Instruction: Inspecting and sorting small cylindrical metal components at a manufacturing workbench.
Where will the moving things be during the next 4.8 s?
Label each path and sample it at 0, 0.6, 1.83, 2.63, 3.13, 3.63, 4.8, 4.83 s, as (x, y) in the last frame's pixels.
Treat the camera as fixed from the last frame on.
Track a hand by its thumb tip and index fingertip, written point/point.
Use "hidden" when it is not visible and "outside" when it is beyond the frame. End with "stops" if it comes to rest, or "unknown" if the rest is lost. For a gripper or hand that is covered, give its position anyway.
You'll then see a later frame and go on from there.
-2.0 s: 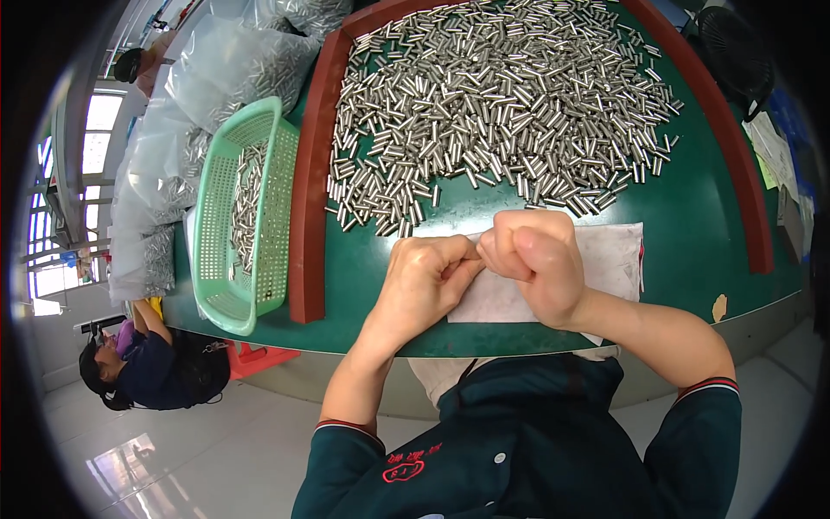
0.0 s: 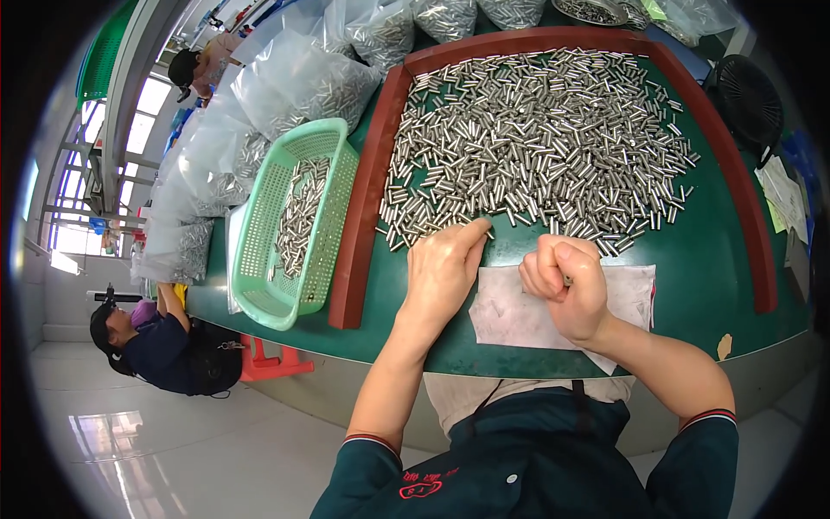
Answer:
small silver metal cylinder: (489, 234) (511, 284) (509, 283) (474, 245) hidden hidden hidden hidden
left hand: (478, 238)/(481, 228) (494, 289)/(499, 281) (496, 283)/(494, 281) (464, 248)/(481, 239) (404, 225)/(420, 220) (362, 225)/(358, 214) (476, 254)/(478, 247) (480, 261)/(481, 255)

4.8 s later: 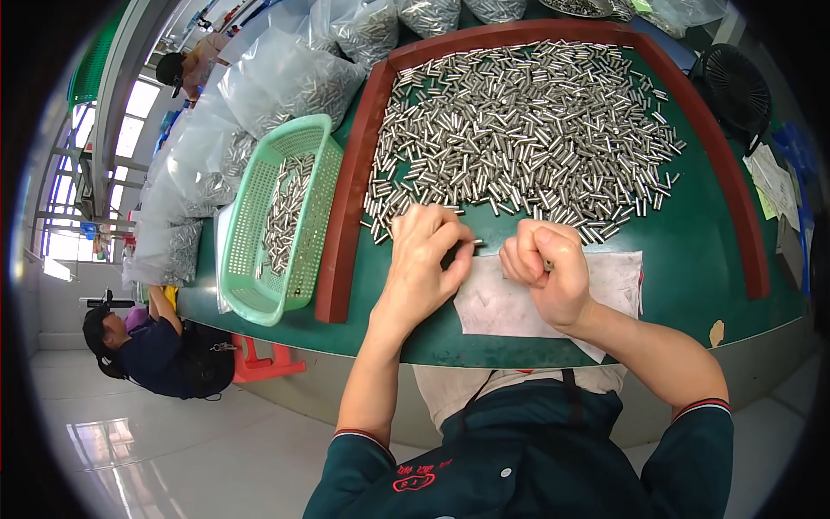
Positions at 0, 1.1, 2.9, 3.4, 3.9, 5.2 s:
small silver metal cylinder: hidden hidden (446, 226) (493, 278) (492, 279) (455, 240)
left hand: (463, 252)/(464, 246) (482, 286)/(478, 282) (444, 233)/(433, 230) (476, 284)/(474, 280) (477, 284)/(477, 280) (446, 241)/(461, 233)

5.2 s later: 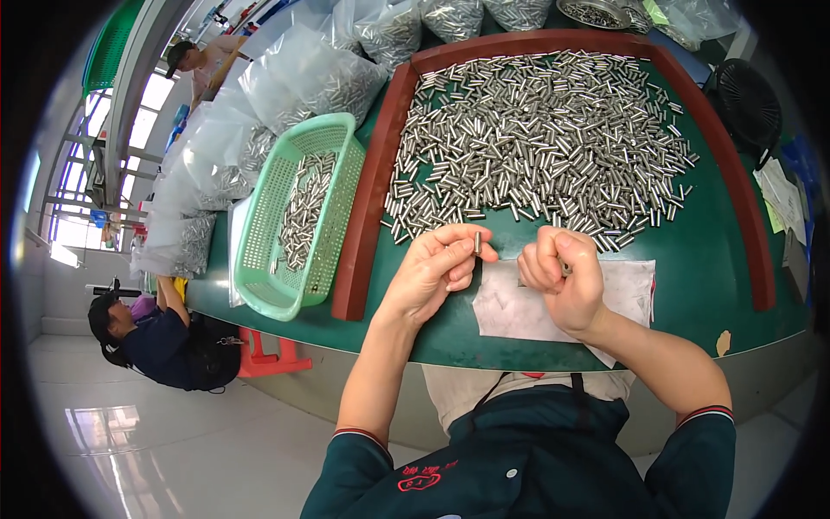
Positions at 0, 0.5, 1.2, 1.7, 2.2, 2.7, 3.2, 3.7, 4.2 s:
small silver metal cylinder: (477, 243) (460, 237) hidden hidden hidden hidden hidden hidden hidden
small silver metal cylinder: hidden hidden (480, 224) (514, 279) (513, 281) (502, 260) (474, 240) hidden hidden
small silver metal cylinder: hidden hidden hidden hidden hidden hidden hidden (473, 218) (510, 279)
left hand: (468, 243)/(483, 236) (447, 227)/(473, 225) (471, 230)/(468, 225) (499, 284)/(494, 283) (500, 285)/(500, 282) (493, 262)/(488, 262) (463, 237)/(479, 230) (461, 224)/(459, 219) (495, 282)/(494, 276)

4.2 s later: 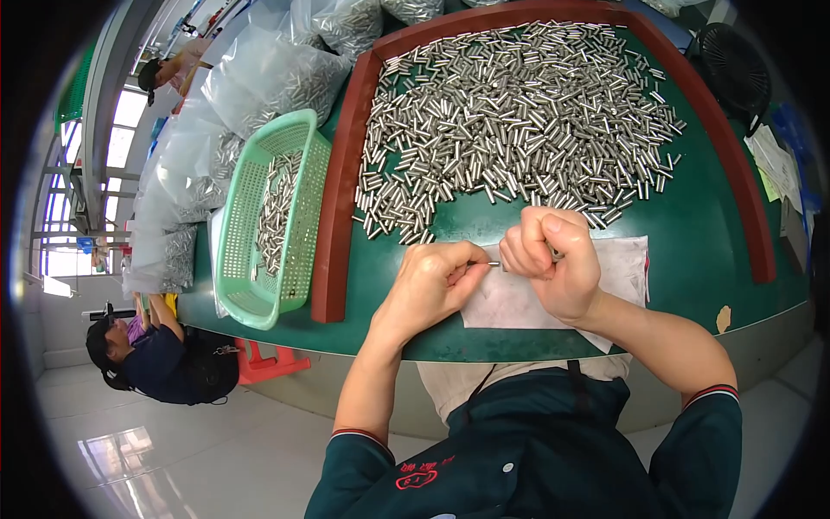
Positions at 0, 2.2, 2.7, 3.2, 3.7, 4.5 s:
small silver metal cylinder: (492, 265) (452, 237) hidden hidden hidden hidden
small silver metal cylinder: hidden hidden (431, 206) (453, 251) (494, 269) hidden
left hand: (475, 269)/(474, 264) (440, 230)/(464, 225) (423, 213)/(420, 220) (443, 262)/(437, 255) (478, 275)/(475, 268) (482, 275)/(477, 271)

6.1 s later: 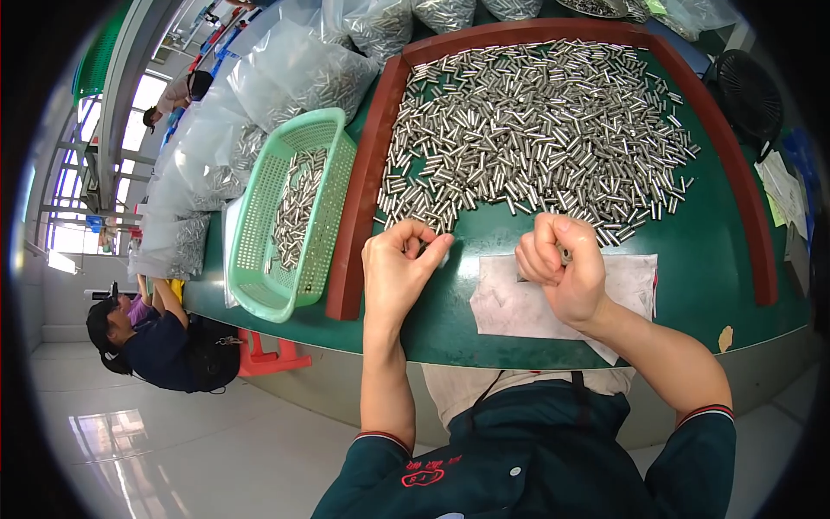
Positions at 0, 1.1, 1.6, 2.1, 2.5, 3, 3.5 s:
small silver metal cylinder: hidden (505, 277) (505, 279) (503, 279) (480, 249) (464, 240) hidden
left hand: (438, 241)/(425, 243) (488, 285)/(484, 277) (490, 285)/(486, 280) (493, 282)/(487, 281) (467, 250)/(474, 249) (444, 227)/(468, 235) (423, 214)/(428, 222)
right hand: (548, 223)/(556, 267) (552, 225)/(555, 270) (549, 235)/(554, 276) (533, 250)/(545, 284) unknown

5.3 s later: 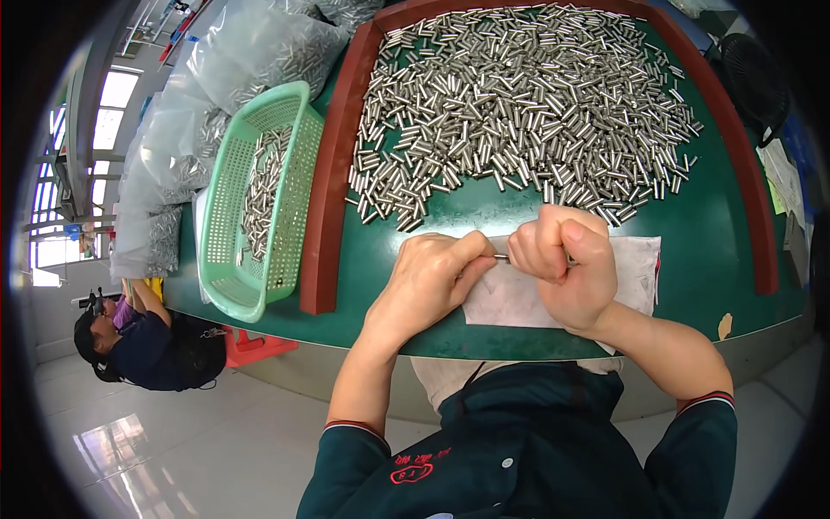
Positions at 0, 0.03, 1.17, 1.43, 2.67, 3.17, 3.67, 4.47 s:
small metal hand tool: (571, 261) (571, 261) (562, 249) (561, 246) (561, 248) (558, 247) (586, 243) hidden
small silver metal cylinder: (499, 257) (500, 257) (470, 232) (457, 221) hidden hidden hidden hidden
small silver metal cylinder: hidden hidden hidden hidden hidden (440, 200) (504, 250) hidden
left hand: (484, 261)/(477, 259) (484, 262)/(477, 259) (461, 235)/(455, 236) (447, 223)/(462, 219) (402, 224)/(406, 214) (430, 204)/(428, 198) (490, 256)/(486, 251) (491, 255)/(489, 249)
right hand: (554, 225)/(557, 267) (559, 222)/(559, 268) (548, 210)/(554, 259) (549, 201)/(551, 256) (545, 209)/(553, 256) (542, 209)/(550, 255) (577, 203)/(576, 251) (546, 226)/(554, 265)

